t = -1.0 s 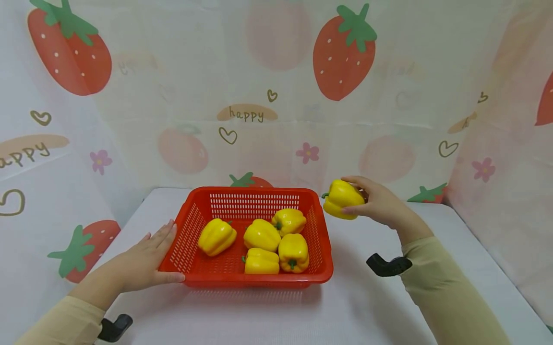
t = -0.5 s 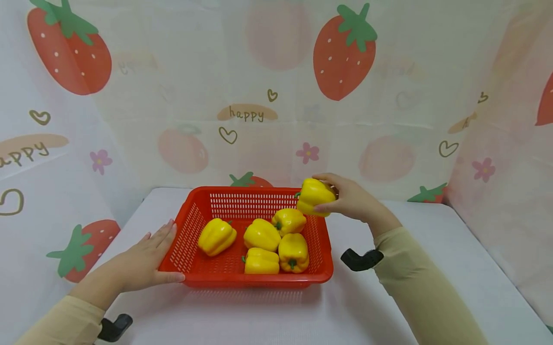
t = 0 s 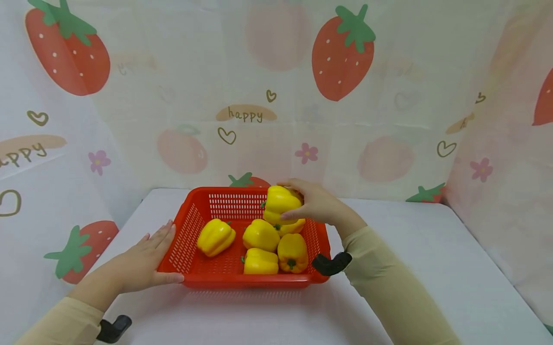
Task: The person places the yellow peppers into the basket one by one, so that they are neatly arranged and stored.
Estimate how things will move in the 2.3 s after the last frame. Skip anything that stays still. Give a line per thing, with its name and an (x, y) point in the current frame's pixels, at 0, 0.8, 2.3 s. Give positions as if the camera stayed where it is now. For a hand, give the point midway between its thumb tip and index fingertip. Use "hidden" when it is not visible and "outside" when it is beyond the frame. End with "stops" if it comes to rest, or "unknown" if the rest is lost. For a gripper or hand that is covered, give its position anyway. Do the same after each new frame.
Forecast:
yellow bell pepper: (283, 205) (240, 221) (221, 256)
right hand: (274, 199) (234, 215) (228, 219)

